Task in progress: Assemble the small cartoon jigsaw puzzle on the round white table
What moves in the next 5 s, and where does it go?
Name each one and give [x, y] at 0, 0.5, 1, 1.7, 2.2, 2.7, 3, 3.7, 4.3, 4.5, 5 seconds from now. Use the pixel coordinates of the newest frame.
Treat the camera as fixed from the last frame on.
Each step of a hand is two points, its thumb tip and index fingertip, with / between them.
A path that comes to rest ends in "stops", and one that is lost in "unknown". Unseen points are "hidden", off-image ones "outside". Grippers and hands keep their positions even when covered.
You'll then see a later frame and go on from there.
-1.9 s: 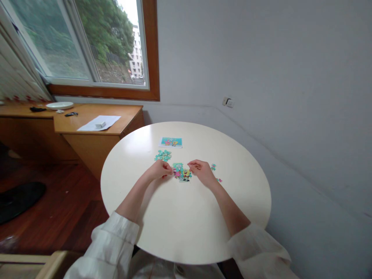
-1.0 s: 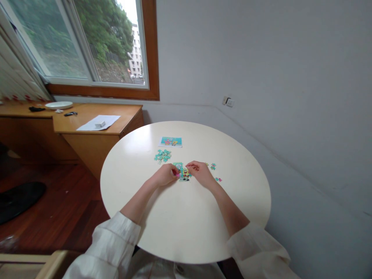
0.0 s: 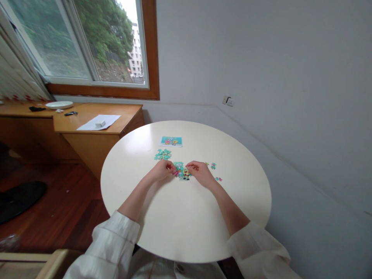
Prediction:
left hand: [174, 171]/[175, 174] [174, 171]/[173, 174] [174, 172]/[173, 174] [174, 173]/[173, 175] [175, 174]/[171, 175] [176, 174]/[171, 175] [175, 174]/[171, 174] [169, 164]/[173, 166] [170, 169]/[177, 171] stops
right hand: [187, 168]/[186, 169] [187, 169]/[185, 169] [184, 174]/[182, 174] [184, 176]/[181, 176] [184, 176]/[182, 176] [184, 175]/[181, 176] [184, 174]/[182, 176] [190, 166]/[188, 167] [207, 158]/[203, 157] stops

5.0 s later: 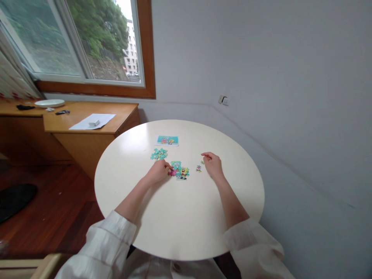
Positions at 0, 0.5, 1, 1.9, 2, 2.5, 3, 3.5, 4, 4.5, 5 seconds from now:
left hand: [166, 169]/[172, 172] [166, 167]/[172, 170] [165, 164]/[171, 166] stops
right hand: [205, 158]/[200, 156] [214, 157]/[209, 155] [215, 162]/[210, 161] [204, 163]/[202, 162] [205, 164]/[202, 162] [209, 162]/[203, 160] [218, 162]/[210, 161] [212, 162]/[209, 162] stops

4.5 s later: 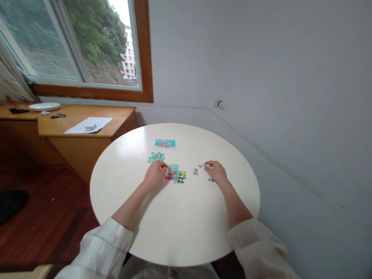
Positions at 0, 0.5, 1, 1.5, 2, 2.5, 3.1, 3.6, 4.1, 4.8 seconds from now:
partly assembled cartoon puzzle: [176, 174] [176, 174] [176, 174] [178, 175] [180, 178] [185, 183] [182, 183] stops
teal puzzle piece: [206, 166] [206, 166] [207, 166] [206, 166] [207, 164] [204, 164] [186, 169] [181, 174] [177, 174] [173, 173]
left hand: [163, 167]/[168, 168] [163, 167]/[168, 169] [164, 169]/[169, 171] [174, 178]/[175, 168] [176, 180]/[178, 172] [180, 183]/[183, 179] [177, 173]/[180, 169] [180, 177]/[183, 173] [178, 176]/[180, 173] [173, 174]/[174, 173]
right hand: [206, 166]/[205, 164] [207, 165]/[206, 164] [206, 166]/[206, 164] [207, 165]/[208, 164] [207, 166]/[208, 164] [206, 164]/[204, 163] [187, 169]/[188, 167] [182, 175]/[183, 173] [182, 174]/[183, 173] [184, 172]/[185, 171]

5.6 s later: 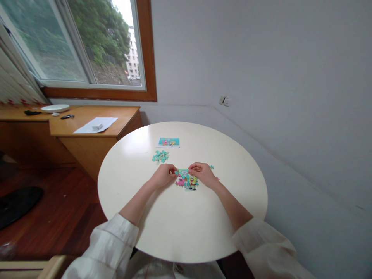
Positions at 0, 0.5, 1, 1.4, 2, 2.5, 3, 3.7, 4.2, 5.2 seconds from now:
right hand: [188, 172]/[189, 170] [187, 173]/[188, 171] [186, 173]/[187, 172] [186, 175]/[181, 173] [186, 176]/[177, 175] [186, 176]/[177, 176] [186, 175]/[178, 176] [190, 169]/[183, 170] [206, 162]/[201, 161] [205, 164]/[202, 162]

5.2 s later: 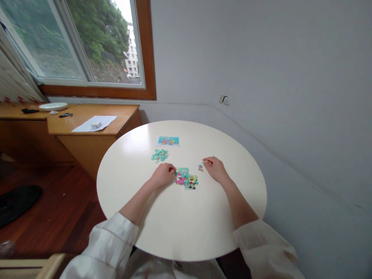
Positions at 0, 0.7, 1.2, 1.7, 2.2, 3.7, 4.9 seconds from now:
right hand: [204, 162]/[202, 161] [200, 169]/[199, 166] [202, 169]/[197, 167] [205, 166]/[201, 166] [216, 160]/[211, 160] [214, 163]/[212, 163] [215, 177]/[213, 176]

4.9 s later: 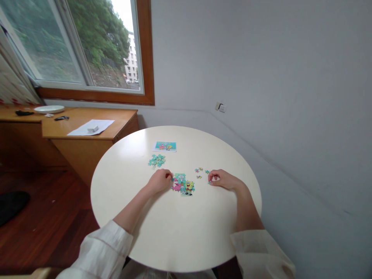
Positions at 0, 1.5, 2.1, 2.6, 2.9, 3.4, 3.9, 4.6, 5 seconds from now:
pink and blue puzzle piece: [210, 181] [197, 171] [197, 168] [197, 170] [197, 170] [196, 171] [196, 171] [187, 172] [181, 173]
left hand: [169, 177]/[173, 179] [169, 177]/[173, 178] [169, 177]/[173, 178] [169, 177]/[173, 178] [169, 177]/[173, 178] [169, 177]/[173, 178] [168, 177]/[173, 178] [175, 176]/[179, 173] [179, 180]/[182, 174]
right hand: [211, 183]/[209, 182] [195, 170]/[195, 166] [196, 170]/[197, 167] [194, 170]/[198, 169] [194, 170]/[198, 167] [195, 169]/[195, 167] [195, 168]/[195, 167] [185, 172]/[185, 170] [183, 176]/[182, 172]

